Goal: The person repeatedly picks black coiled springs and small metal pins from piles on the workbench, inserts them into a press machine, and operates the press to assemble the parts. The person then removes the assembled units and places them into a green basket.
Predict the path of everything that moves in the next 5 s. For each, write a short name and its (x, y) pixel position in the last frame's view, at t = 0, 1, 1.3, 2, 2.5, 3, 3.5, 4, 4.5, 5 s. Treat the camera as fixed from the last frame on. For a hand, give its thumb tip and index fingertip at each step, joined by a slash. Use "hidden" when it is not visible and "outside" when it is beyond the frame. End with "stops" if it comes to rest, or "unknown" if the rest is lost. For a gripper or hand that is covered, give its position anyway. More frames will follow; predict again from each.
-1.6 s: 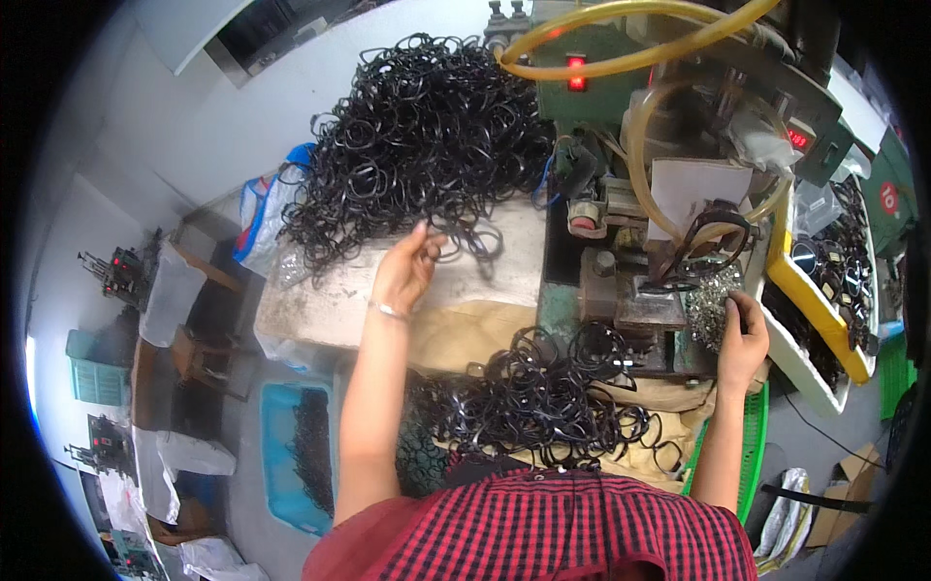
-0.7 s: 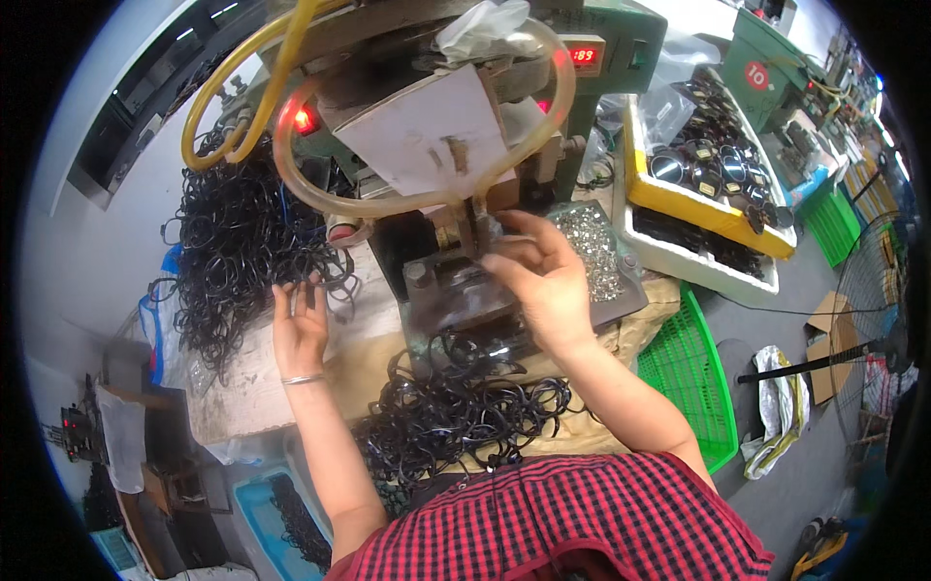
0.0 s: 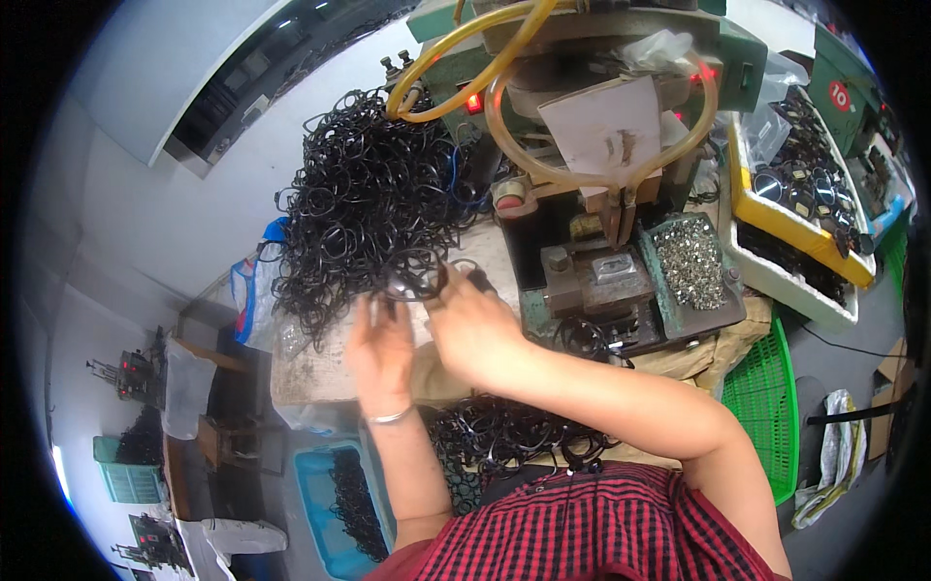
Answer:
black eyeglass frame: (415, 279) (608, 222) (622, 217) (640, 223) (640, 223) (616, 218) hidden hidden hidden hidden
black eyeglass frame: hidden (461, 296) (461, 296) (461, 296) (456, 298) (466, 297) (555, 253) (611, 223) (642, 222) (642, 222)
black eyeglass frame: hidden (453, 261) (453, 261) (453, 261) (453, 261) (453, 261) (453, 261) (453, 261) (453, 261) (434, 277)
left hand: (351, 303)/(362, 289) (603, 255)/(593, 234) (611, 252)/(597, 232) (455, 448)/(465, 419) (455, 289)/(449, 294) (456, 289)/(451, 287) (546, 292)/(527, 263) (613, 252)/(600, 237) (451, 268)/(452, 268) (458, 289)/(456, 284)
right hand: (445, 326)/(438, 302) (694, 268)/(700, 264) (674, 257)/(679, 255) (703, 261)/(705, 256) (723, 285)/(721, 276) (634, 260)/(641, 222) (645, 273)/(645, 237) (674, 274)/(677, 264) (705, 261)/(704, 251) (738, 302)/(739, 295)

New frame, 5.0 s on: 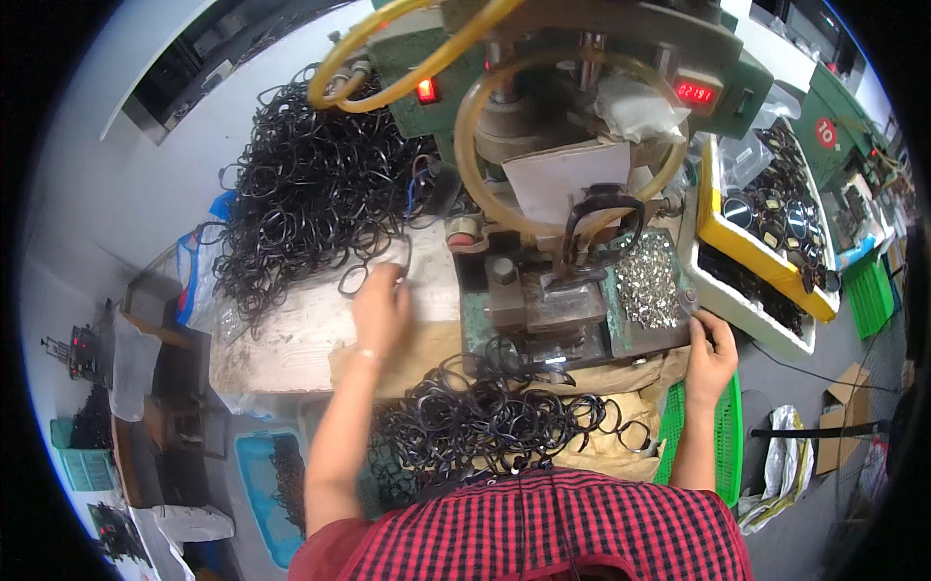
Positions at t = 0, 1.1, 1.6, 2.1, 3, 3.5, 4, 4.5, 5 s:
black eyeglass frame: (375, 267) (500, 266) (574, 224) (608, 229) (569, 235) hidden hidden hidden hidden
black eyeglass frame: hidden (364, 261) (364, 261) (364, 261) (418, 270) (361, 252) (597, 235) stops
left hand: (399, 282)/(397, 277) (495, 307)/(485, 278) (573, 266)/(561, 250) (377, 278)/(369, 265) (416, 277)/(408, 271) (372, 285)/(352, 268) (571, 269)/(558, 254) (549, 300)/(536, 271) (373, 224)/(376, 210)
right hand: (692, 323)/(695, 315) (602, 288)/(603, 253) (630, 291)/(633, 282) (662, 285)/(665, 278) (592, 272)/(597, 245) (573, 277)/(591, 232) (639, 287)/(647, 276) (663, 276)/(667, 274) (656, 281)/(657, 272)

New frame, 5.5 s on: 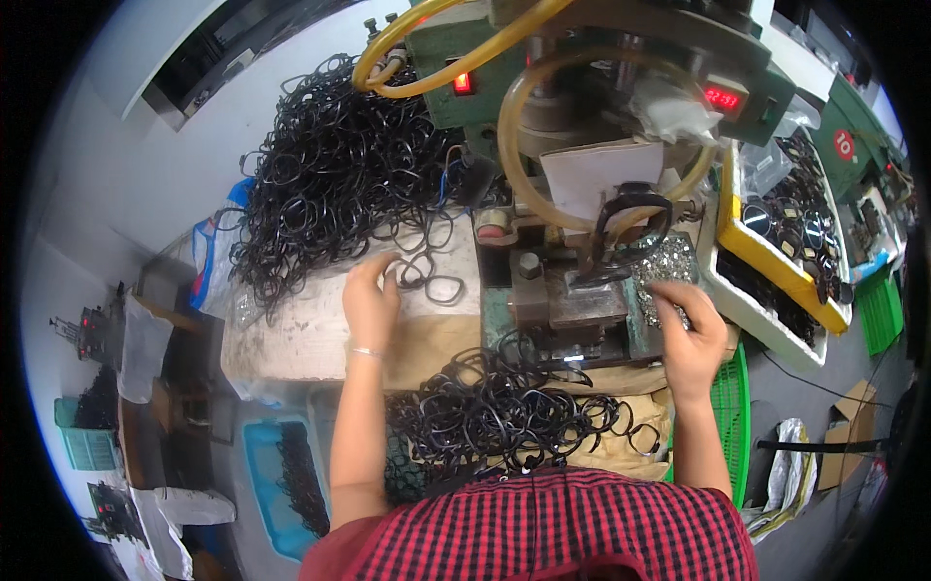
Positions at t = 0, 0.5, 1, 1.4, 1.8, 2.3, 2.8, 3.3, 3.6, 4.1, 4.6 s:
black eyeglass frame: (623, 235) (586, 299) hidden hidden hidden hidden hidden hidden hidden hidden hidden
black eyeglass frame: (429, 280) (422, 281) (475, 304) (510, 275) (412, 302) (329, 400) (330, 324) (579, 243) (593, 239) stops
left hand: (393, 276)/(400, 263) (427, 271)/(411, 274) (514, 354)/(510, 318) (540, 333)/(545, 300) (406, 376)/(417, 375) (285, 368)/(300, 375) (317, 319)/(326, 317) (577, 286)/(566, 267) (600, 270)/(584, 255) (428, 294)/(418, 280) (431, 289)/(436, 280)
right hand: (661, 303)/(660, 288) (596, 267)/(609, 232) (663, 298)/(675, 280) (661, 291)/(671, 280) (467, 388)/(416, 337) (352, 444)/(383, 450) (412, 298)/(407, 299) (669, 314)/(680, 308) (668, 286)/(672, 280) (675, 285)/(676, 273) (683, 293)/(683, 281)

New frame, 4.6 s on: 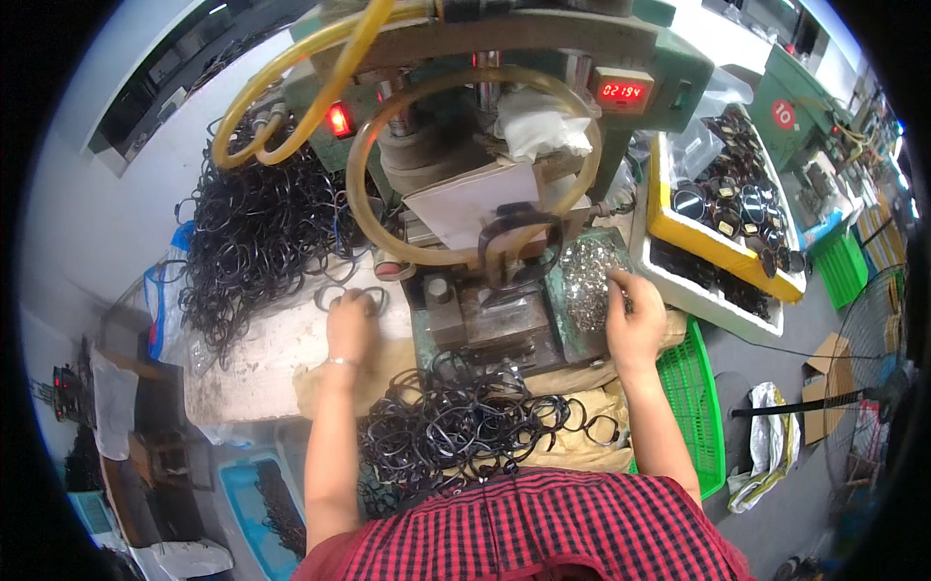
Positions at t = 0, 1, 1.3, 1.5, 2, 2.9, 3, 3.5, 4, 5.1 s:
black eyeglass frame: (519, 247) (466, 347) hidden hidden hidden hidden hidden hidden hidden hidden
black eyeglass frame: (352, 299) (325, 282) (404, 290) (490, 267) (541, 239) (554, 251) (554, 251) (514, 250) hidden hidden
black eyeglass frame: hidden hidden hidden hidden hidden (350, 276) (348, 277) (329, 289) (337, 297) (555, 245)
left hand: (366, 316)/(370, 307) (316, 289)/(301, 279) (401, 318)/(391, 306) (479, 303)/(471, 291) (512, 300)/(495, 276) (327, 258)/(322, 249) (338, 280)/(334, 268) (343, 294)/(320, 279) (350, 328)/(330, 311) (235, 308)/(224, 291)
right hand: (614, 288)/(613, 276) (517, 283)/(530, 241) (555, 309)/(560, 262) (598, 290)/(608, 277) (583, 279)/(578, 263) (645, 322)/(645, 314) (653, 331)/(654, 323) (531, 284)/(539, 247) (523, 307)/(532, 258) (615, 278)/(618, 270)

